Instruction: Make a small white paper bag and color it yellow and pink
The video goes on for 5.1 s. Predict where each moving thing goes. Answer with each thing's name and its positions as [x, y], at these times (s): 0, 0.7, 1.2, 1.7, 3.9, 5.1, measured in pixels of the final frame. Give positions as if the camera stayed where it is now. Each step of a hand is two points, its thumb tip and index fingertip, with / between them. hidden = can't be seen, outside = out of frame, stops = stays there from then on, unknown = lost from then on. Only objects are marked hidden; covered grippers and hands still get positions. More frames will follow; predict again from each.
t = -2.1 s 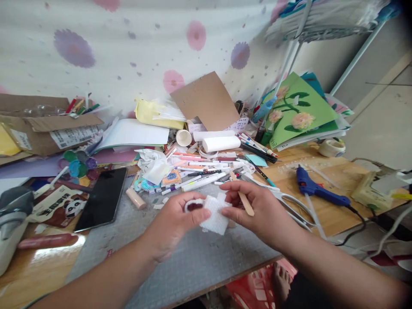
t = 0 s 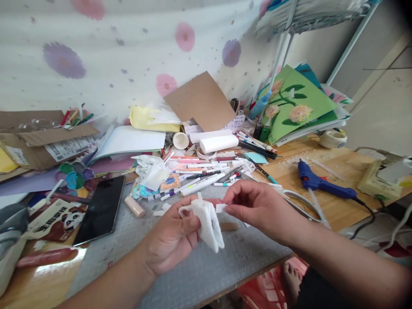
small white paper bag: [207, 223] [198, 216] [191, 207] [196, 208] [196, 206] [187, 209]
blue hot glue gun: [321, 183] [321, 183] [317, 195] [309, 220] [282, 246] [317, 182]
small white paper strip: [221, 208] [210, 201] stops
left hand: [204, 218]/[206, 209] [191, 200]/[199, 197] [186, 199]/[195, 196] [190, 199]/[197, 196] [194, 199]/[199, 196] [187, 196]/[192, 198]
right hand: [222, 210]/[228, 206] [295, 183]/[283, 177] unknown

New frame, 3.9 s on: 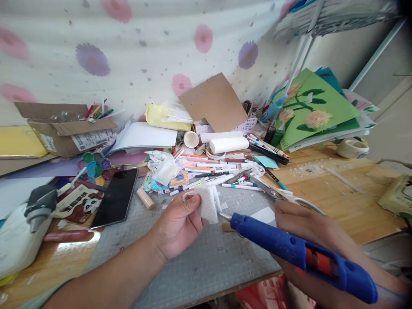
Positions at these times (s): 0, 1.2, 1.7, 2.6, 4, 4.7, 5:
small white paper bag: [207, 203] [198, 205] [202, 213] [210, 208] [200, 188] [200, 191] [200, 194]
wooden craft stick: hidden hidden hidden hidden [281, 188] [272, 178] [279, 177]
blue hot glue gun: [296, 251] [335, 194] stops
small white paper strip: [224, 206] [224, 206] [222, 210] [221, 199] [210, 176] [210, 178] [209, 181]
left hand: [206, 196]/[211, 193] [199, 193]/[204, 195] [202, 197]/[210, 205] [205, 197]/[213, 193] [198, 188]/[193, 183] [197, 189]/[195, 183] [195, 189]/[200, 185]
right hand: [275, 254]/[292, 262] [330, 188]/[328, 177] [224, 213]/[228, 216] [222, 203]/[229, 208] [284, 190]/[280, 192] [278, 188]/[266, 181] [282, 183]/[273, 176]

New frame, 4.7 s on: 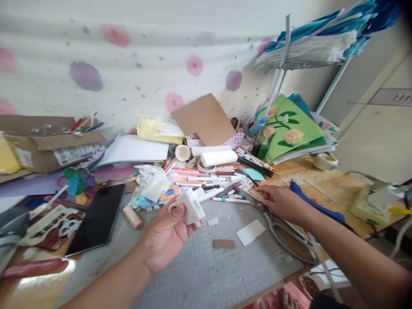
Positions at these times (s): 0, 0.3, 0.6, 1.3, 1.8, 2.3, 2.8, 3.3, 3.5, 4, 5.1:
small white paper bag: [191, 207] [190, 210] [190, 215] [194, 220] [197, 215] [205, 231] [208, 233] [207, 236] [206, 235] [208, 233] [209, 242]
wooden craft stick: [259, 191] [264, 189] [253, 205] [242, 224] [256, 212] [293, 201] [271, 225] [262, 228] [259, 231] [272, 229] [231, 211]
small white paper strip: [200, 194] [199, 197] [200, 200] [202, 206] [204, 198] [212, 214] [215, 221] [213, 228] [212, 228] [213, 224] hidden
left hand: [187, 205]/[185, 198] [185, 205]/[190, 201] [185, 208]/[192, 208] [189, 213]/[195, 210] [195, 218]/[194, 204] [206, 235]/[197, 220] [211, 242]/[205, 224] [214, 241]/[208, 228] [213, 242]/[208, 230] [213, 240]/[204, 228] [213, 239]/[208, 234]
right hand: [264, 200]/[254, 193] [267, 195]/[259, 188] [257, 216]/[245, 215] [236, 226]/[245, 234] [263, 223]/[250, 210] [270, 215]/[263, 213] [241, 228]/[240, 235] [235, 231]/[233, 237] [233, 235]/[229, 238] [243, 232]/[240, 238] [220, 226]/[222, 233]

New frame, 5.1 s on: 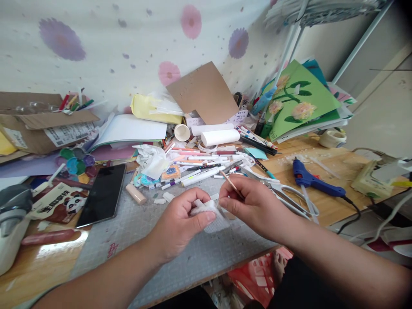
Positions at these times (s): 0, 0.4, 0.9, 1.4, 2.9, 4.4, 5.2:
small white paper bag: [210, 215] [192, 190] [185, 181] [190, 188] [198, 203] [207, 215] [201, 202]
wooden craft stick: [232, 185] [230, 178] [213, 187] [226, 182] [245, 173] [238, 184] [292, 176]
left hand: [215, 212]/[209, 208] [195, 182]/[189, 182] [191, 176]/[187, 171] [194, 180]/[191, 181] [196, 196]/[208, 194] [209, 214]/[205, 211] [210, 211]/[199, 201]
right hand: [221, 200]/[224, 206] [230, 186]/[230, 190] [220, 195]/[220, 198] [228, 194]/[221, 194] [227, 188]/[227, 188] [212, 222]/[226, 211] [261, 175]/[248, 189]

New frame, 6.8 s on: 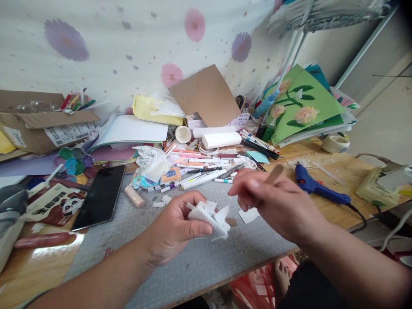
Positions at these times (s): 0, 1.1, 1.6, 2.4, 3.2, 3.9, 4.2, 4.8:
small white paper bag: [209, 220] [203, 215] [203, 214] [205, 219] [205, 215] [226, 265] [185, 250] outside
wooden craft stick: [272, 179] [266, 199] [267, 200] [238, 193] [266, 176] [287, 240] [326, 207] hidden
small white paper strip: hidden hidden hidden hidden [216, 199] [197, 219] [190, 228] hidden
small white paper strip: [222, 213] [219, 209] [219, 209] [219, 215] [221, 210] [205, 225] [199, 232] hidden
left hand: [215, 229]/[206, 215] [212, 217]/[206, 205] [212, 212]/[207, 204] [214, 220]/[210, 213] [215, 214]/[206, 196] [210, 228]/[199, 221] [185, 221]/[183, 221] outside
right hand: [248, 182]/[237, 197] [241, 199]/[240, 209] [244, 195]/[241, 207] [220, 208]/[228, 216] [262, 161]/[241, 170] [250, 235]/[254, 219] [354, 179]/[319, 194] unknown

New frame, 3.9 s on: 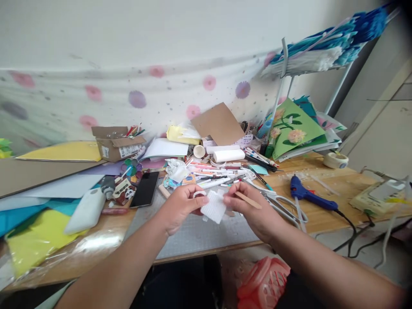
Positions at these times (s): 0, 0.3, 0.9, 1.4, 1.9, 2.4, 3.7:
small white paper bag: [214, 206] [197, 220] [191, 226] stops
wooden craft stick: [247, 200] [259, 180] [259, 194] [261, 192] [260, 196] [260, 197] [276, 222]
left hand: [210, 195]/[205, 196] [197, 203]/[196, 205] [250, 216]/[239, 236] [245, 228]/[238, 243] [248, 243]/[244, 245] [229, 214]/[231, 223] [235, 228]/[234, 220]
right hand: [226, 194]/[233, 193] [270, 167]/[254, 173] [288, 192]/[249, 181] [277, 181]/[244, 182] [286, 181]/[248, 184] [287, 184]/[248, 182] [276, 209]/[258, 219]

